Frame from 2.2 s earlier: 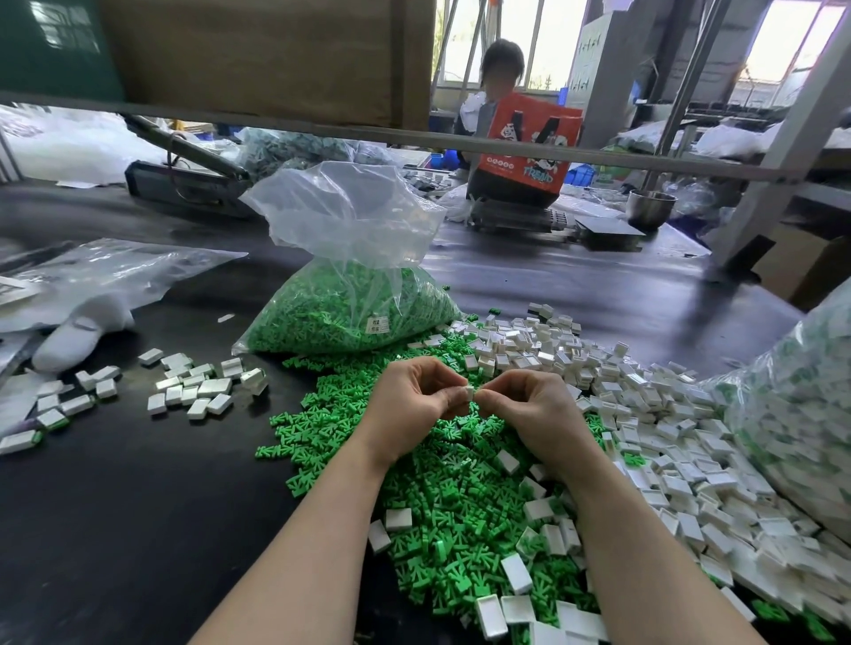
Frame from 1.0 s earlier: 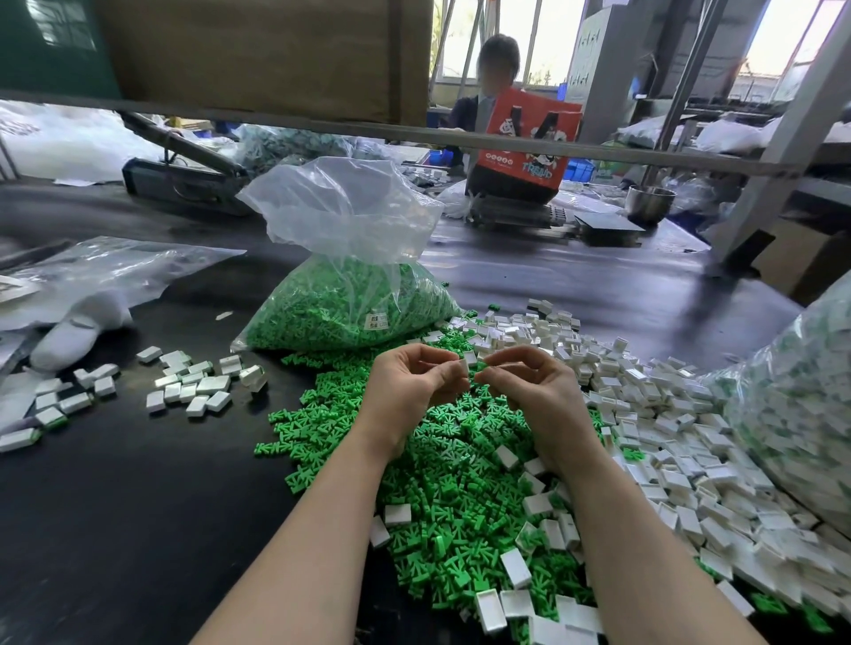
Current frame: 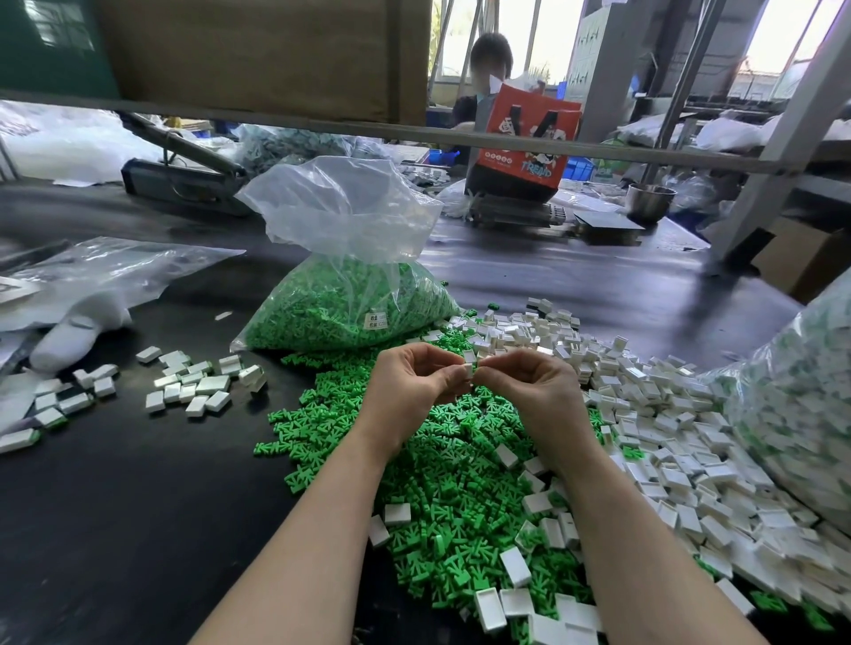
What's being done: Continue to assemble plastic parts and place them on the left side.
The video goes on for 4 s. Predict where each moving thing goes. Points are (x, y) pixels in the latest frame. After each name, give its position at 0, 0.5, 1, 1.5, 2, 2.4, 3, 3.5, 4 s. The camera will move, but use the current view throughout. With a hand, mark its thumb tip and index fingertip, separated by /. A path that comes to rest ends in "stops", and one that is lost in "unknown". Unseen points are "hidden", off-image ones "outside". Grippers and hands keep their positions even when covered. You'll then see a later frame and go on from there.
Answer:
white plastic housing: (469, 366) (469, 383) (468, 386) (477, 362) (484, 364) (482, 365) (480, 366) (481, 367) hidden
left hand: (467, 374)/(465, 368) (464, 387)/(469, 378) (463, 392)/(470, 383) (475, 368)/(475, 361) (487, 366)/(486, 360) (485, 368)/(485, 361) (485, 369)/(484, 363) (481, 373)/(485, 368) (486, 377)/(485, 372)
right hand: (476, 376)/(480, 368) (471, 390)/(473, 393) (467, 396)/(470, 399) (482, 365)/(474, 374) (491, 345)/(460, 379) (484, 361)/(462, 375) (484, 366)/(460, 371) (488, 360)/(460, 367) (479, 366)/(458, 378)

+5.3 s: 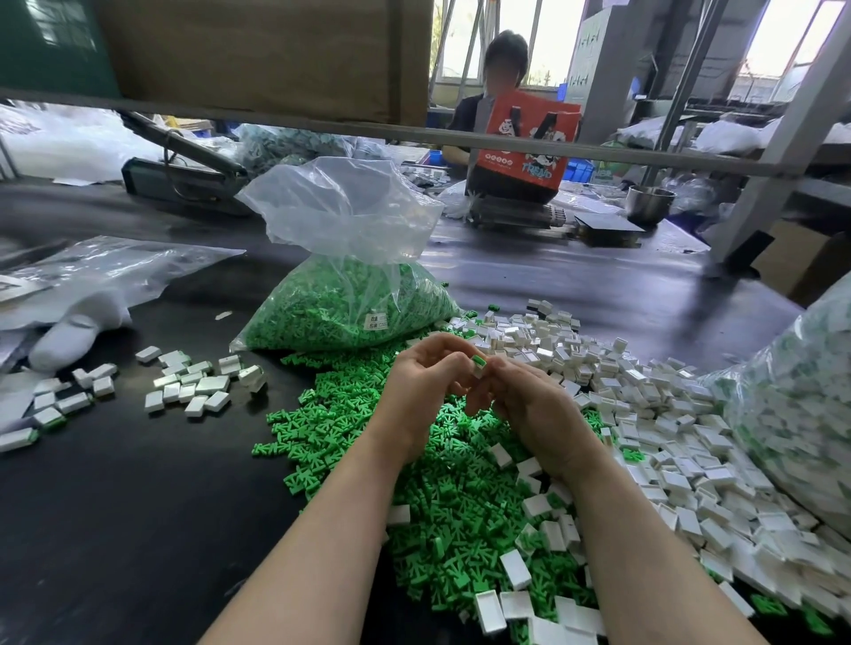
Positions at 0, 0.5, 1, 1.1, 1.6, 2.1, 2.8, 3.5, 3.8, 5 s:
white plastic housing: (477, 363) hidden hidden hidden (263, 384) stops
white plastic housing: hidden hidden hidden hidden hidden hidden hidden (477, 351) (467, 349) (443, 346)
left hand: (473, 370)/(479, 362) (317, 350)/(305, 356) (289, 361)/(286, 354) (322, 346)/(318, 349) (426, 353)/(422, 358) (447, 369)/(443, 373) (463, 378)/(462, 375) (485, 366)/(481, 354) (480, 362)/(460, 355) (449, 356)/(451, 343)
right hand: (493, 360)/(465, 378) (528, 352)/(515, 365) (551, 385)/(555, 363) (557, 399)/(567, 365) (555, 403)/(555, 403) (546, 391)/(539, 373) (523, 367)/(525, 367) (459, 401)/(461, 393) (459, 398)/(458, 383) (480, 380)/(477, 382)

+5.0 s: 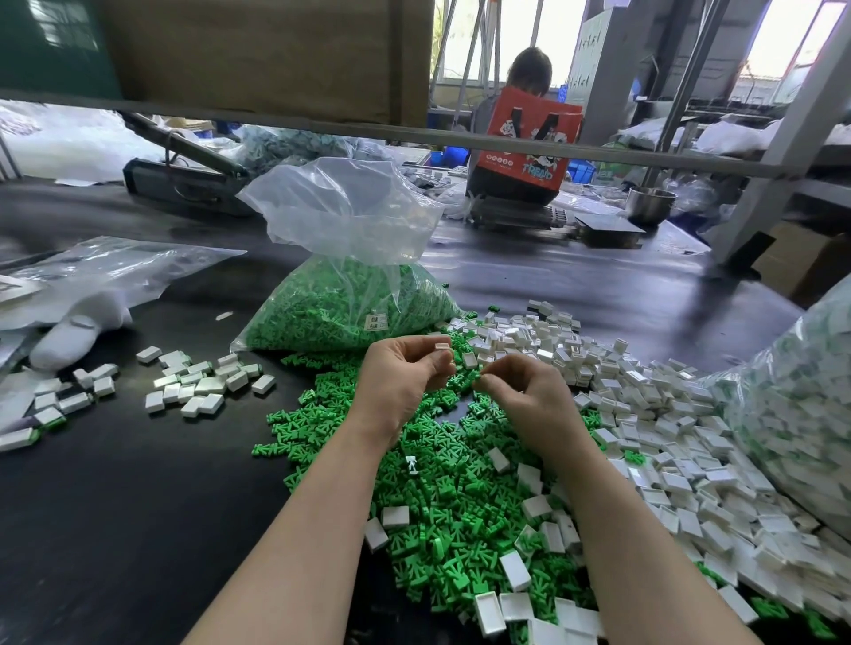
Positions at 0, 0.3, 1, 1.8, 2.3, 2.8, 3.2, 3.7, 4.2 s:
white plastic housing: (443, 347) (457, 351) (471, 361) (469, 390) (468, 399) (469, 401) (471, 372) (471, 362) (474, 363)
green plastic clip: hidden (489, 358) (478, 363) (473, 391) (472, 398) (473, 401) (476, 376) (486, 367) (480, 365)
left hand: (449, 357)/(451, 344) (460, 358)/(458, 347) (473, 370)/(472, 361) (461, 395)/(469, 389) (459, 404)/(468, 399) (457, 408)/(468, 403) (469, 384)/(476, 371) (470, 376)/(471, 365) (472, 374)/(473, 361)
right hand: (480, 380)/(477, 383) (496, 364)/(493, 355) (480, 369)/(481, 359) (470, 394)/(472, 398) (472, 404)/(473, 408) (472, 408)/(471, 411) (477, 382)/(477, 382) (495, 370)/(493, 367) (481, 372)/(487, 363)

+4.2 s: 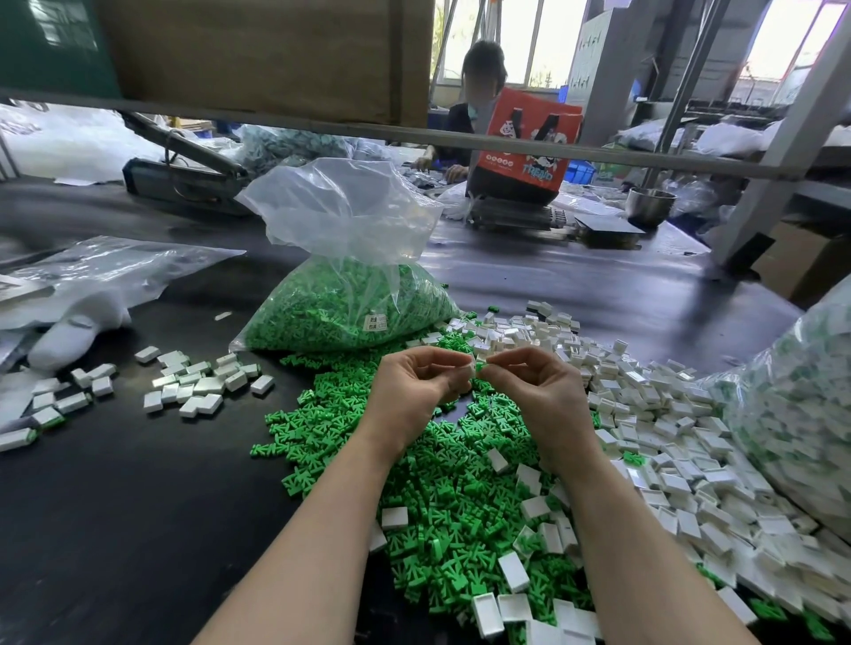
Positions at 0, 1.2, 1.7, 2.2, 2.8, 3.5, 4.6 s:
white plastic housing: (473, 363) (468, 393) (471, 400) (468, 402) (469, 393) (471, 378) hidden
green plastic clip: (480, 366) (472, 394) (473, 400) (472, 402) (472, 395) (476, 379) hidden
left hand: (471, 374)/(472, 361) (460, 396)/(467, 389) (460, 403)/(470, 396) (461, 405)/(471, 400) (460, 398)/(469, 390) (466, 375)/(463, 403) (477, 393)/(477, 414)
right hand: (481, 373)/(487, 364) (470, 399)/(471, 402) (470, 406)/(474, 409) (469, 408)/(472, 411) (470, 402)/(472, 403) (476, 374)/(483, 408) (474, 396)/(494, 422)

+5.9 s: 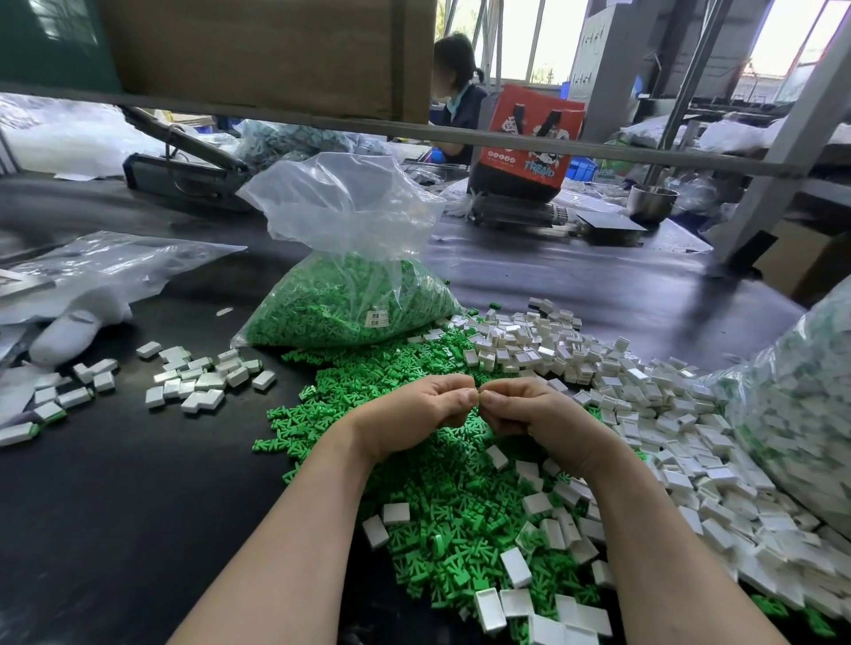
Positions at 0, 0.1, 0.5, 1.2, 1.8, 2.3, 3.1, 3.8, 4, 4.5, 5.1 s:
white plastic housing: hidden hidden hidden hidden hidden hidden (451, 354) (456, 354) (460, 353) (465, 354) (480, 357)
green plastic clip: hidden hidden hidden hidden hidden hidden hidden hidden (460, 433) (479, 351) (485, 352)
left hand: (478, 396)/(479, 408) (478, 396)/(481, 409) (476, 376)/(478, 401) (477, 392)/(469, 411) (479, 396)/(475, 416) (462, 372)/(473, 394) (449, 355)/(456, 361) (455, 353)/(459, 361) (458, 355)/(463, 361) (456, 350)/(461, 358) (478, 353)/(484, 364)
right hand: (469, 398)/(500, 423) (475, 400)/(497, 424) (484, 375)/(492, 409) (483, 389)/(505, 419) (480, 397)/(502, 425) (490, 378)/(476, 391) (440, 493)/(456, 498) (453, 439)/(452, 436) (456, 434)/(461, 427) (485, 361)/(482, 350) (486, 354)/(488, 348)

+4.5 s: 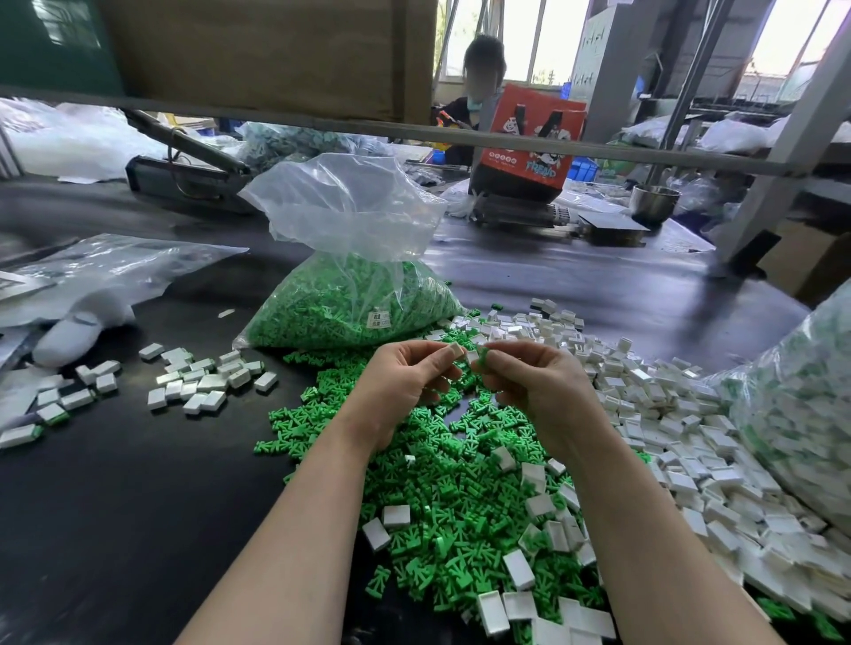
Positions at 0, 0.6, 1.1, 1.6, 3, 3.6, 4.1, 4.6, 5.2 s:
white plastic housing: (467, 355) (482, 358) (470, 359) (474, 368) hidden (485, 376) (488, 355) (491, 357) (494, 363)
green plastic clip: (481, 352) (487, 353) (476, 359) (479, 370) hidden (489, 375) (493, 355) (496, 355) hidden
left hand: (458, 351)/(463, 359) (480, 354)/(486, 366) (462, 361)/(471, 375) (467, 363)/(471, 390) (486, 387)/(500, 410) (485, 376)/(494, 397) (492, 362)/(501, 354) (488, 362)/(496, 359) (503, 369)/(502, 368)
right hand: (487, 362)/(484, 351) (489, 355)/(491, 349) (477, 362)/(476, 372) (480, 372)/(481, 399) (477, 394)/(473, 418) (495, 358)/(490, 401) (505, 336)/(462, 381) (497, 351)/(467, 369) (492, 363)/(464, 361)

